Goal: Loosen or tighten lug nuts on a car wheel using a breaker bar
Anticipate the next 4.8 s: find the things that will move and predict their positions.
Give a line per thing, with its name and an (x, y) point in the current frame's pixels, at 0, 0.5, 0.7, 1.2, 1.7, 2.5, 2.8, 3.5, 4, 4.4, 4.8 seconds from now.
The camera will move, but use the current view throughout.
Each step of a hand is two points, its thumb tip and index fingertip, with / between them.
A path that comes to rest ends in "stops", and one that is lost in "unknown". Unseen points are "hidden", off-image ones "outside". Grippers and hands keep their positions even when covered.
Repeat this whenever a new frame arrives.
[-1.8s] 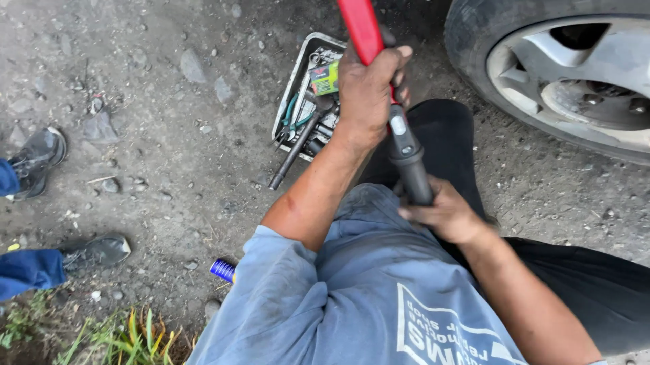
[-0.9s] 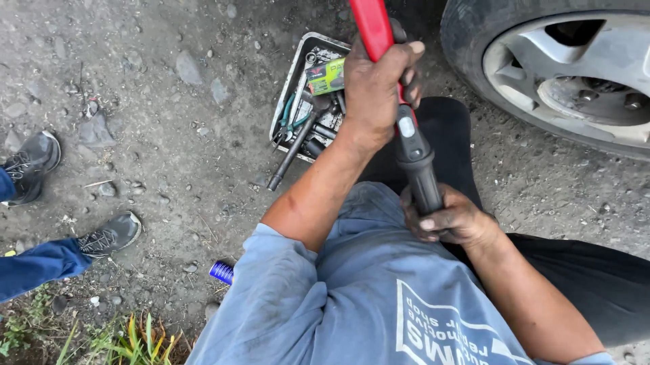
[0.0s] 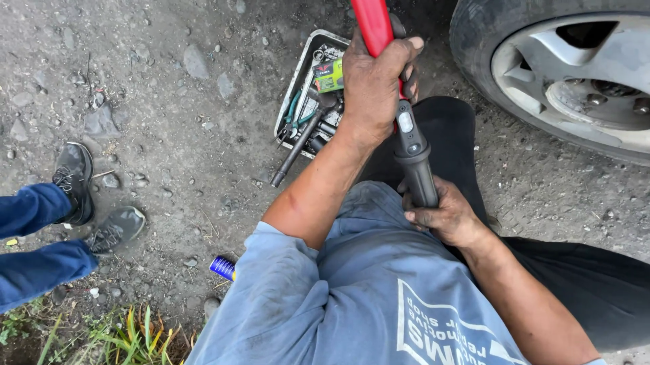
red torque wrench with black grip: (394, 83) (394, 83) (396, 80) (397, 82) (401, 86) (397, 89) (394, 90) (397, 87) (398, 87) (400, 89) (483, 162)
left hand: (418, 43)/(398, 42) (416, 40)/(401, 39) (420, 39)/(401, 40) (420, 43)/(403, 40) (427, 46)/(409, 45) (421, 49)/(405, 49) (420, 53)/(402, 52) (422, 50)/(407, 47) (424, 51)/(409, 47) (425, 54)/(409, 48) (441, 153)/(455, 136)
right hand: (406, 216)/(403, 190) (405, 205)/(412, 178) (404, 205)/(410, 188) (403, 199)/(413, 186) (409, 217)/(403, 191) (400, 206)/(403, 186) (400, 216)/(400, 192) (403, 216)/(399, 193) (402, 215)/(398, 191) (404, 217)/(399, 192) (462, 177)/(465, 143)

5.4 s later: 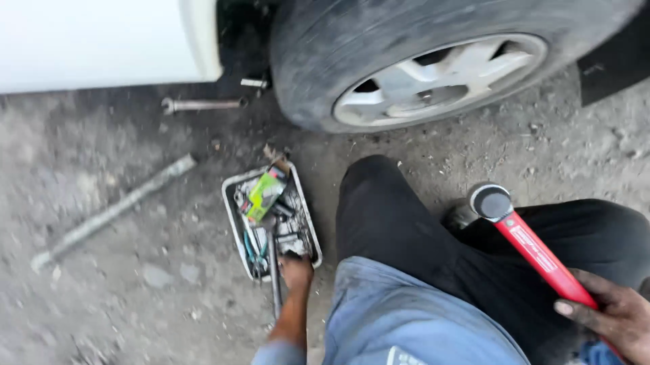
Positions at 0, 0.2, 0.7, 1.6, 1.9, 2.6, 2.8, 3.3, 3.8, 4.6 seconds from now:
red torque wrench with black grip: (579, 299) (580, 339) (581, 312) (579, 145) (579, 165) (548, 180) (543, 173) (565, 185) (573, 131) (567, 104)
large black socket: (292, 260) (364, 198) (428, 112) (432, 140) (412, 208) (410, 187) (403, 127) (424, 110) (438, 112) (428, 102)
left hand: (310, 259)/(284, 264) (376, 209)/(364, 195) (430, 104)/(432, 106) (429, 121)/(421, 127) (376, 196)/(374, 199) (409, 175)/(396, 180) (403, 131)/(394, 138) (430, 96)/(414, 100) (453, 94)/(429, 100) (412, 110)/(409, 106)
right hand: (560, 314)/(553, 281) (555, 330)/(552, 301) (558, 309)/(546, 283) (539, 161)/(533, 145) (556, 173)/(544, 163) (530, 180)/(528, 176) (531, 177)/(525, 171) (553, 194)/(545, 180) (528, 144)/(521, 124) (533, 128)/(522, 112)

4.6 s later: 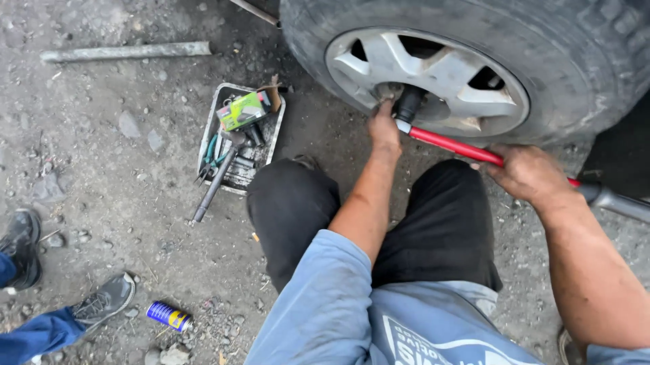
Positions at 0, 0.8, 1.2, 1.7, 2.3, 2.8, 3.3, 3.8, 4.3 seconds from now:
red torque wrench with black grip: (523, 167) (465, 173) (428, 162) (512, 166) (466, 170) (507, 164) (504, 164) (464, 169) (505, 161)
left hand: (388, 99)/(391, 97) (410, 96)/(399, 99) (410, 104)/(396, 108) (417, 97)/(399, 108) (412, 95)/(412, 95) (421, 96)/(410, 103) (401, 97)/(413, 104) (415, 98)/(413, 104) (413, 97)/(408, 96)
right hand: (482, 174)/(483, 155) (493, 206)/(498, 194) (444, 199)/(450, 189) (590, 205)/(633, 201) (503, 205)/(519, 199) (608, 198)/(623, 199) (572, 190)/(600, 202) (491, 204)/(506, 198) (599, 193)/(623, 202)

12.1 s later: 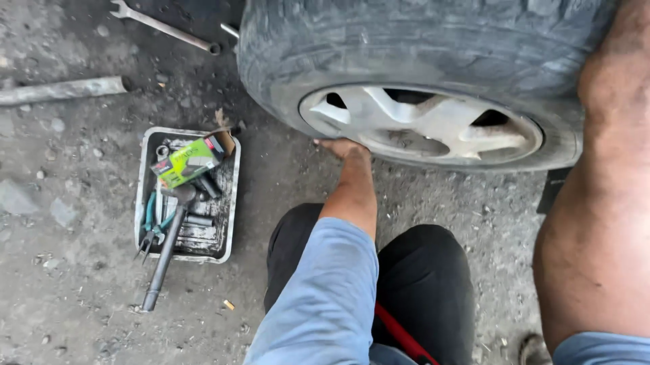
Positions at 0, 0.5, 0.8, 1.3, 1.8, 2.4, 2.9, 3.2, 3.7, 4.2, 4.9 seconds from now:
red torque wrench with black grip: (411, 347) (387, 319) (364, 306) (375, 290) (411, 302) (474, 247) (508, 224) (524, 229) (533, 222) (535, 227) (519, 249)
large black socket: hidden hidden hidden hidden (346, 224) (392, 155) (391, 140) (388, 142) (399, 143) (400, 141) (397, 176)
left hand: (372, 147)/(347, 136) (377, 184)/(367, 180) (379, 200)/(365, 194) (364, 200)/(346, 196) (362, 199)/(351, 200) (382, 173)/(382, 172) (389, 159)/(388, 144) (386, 155)/(379, 141) (395, 156)/(392, 160) (415, 150)/(394, 143) (389, 175)/(392, 162)

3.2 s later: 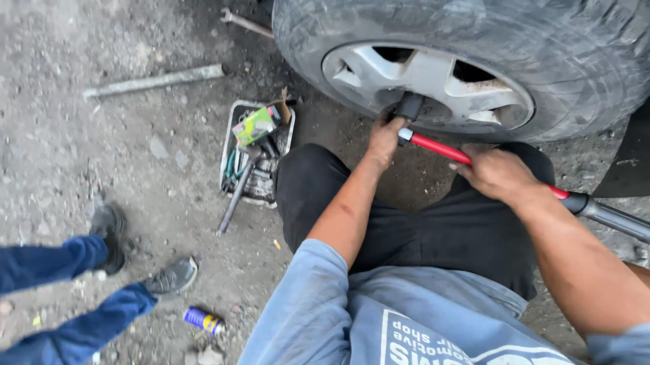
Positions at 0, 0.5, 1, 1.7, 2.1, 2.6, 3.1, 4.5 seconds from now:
red torque wrench with black grip: (523, 184) (527, 173) (528, 178) (506, 197) (468, 206) (497, 208) (505, 209) (503, 226)
large black socket: (410, 105) (413, 102) (414, 100) (408, 133) (412, 126) (398, 134) (385, 143) (363, 233)
left hand: (404, 116)/(402, 104) (403, 112)/(407, 119) (421, 106)/(412, 105) (396, 129)/(406, 121) (413, 124)/(425, 125) (401, 129)/(403, 129) (400, 129)/(396, 135) (370, 184)/(376, 192)
right hand: (454, 169)/(466, 153) (459, 160)/(467, 147) (459, 165)/(465, 146) (457, 188)/(465, 191) (404, 167)/(421, 160) (399, 186)/(412, 168) (379, 220)/(397, 203) (373, 216)/(378, 191)

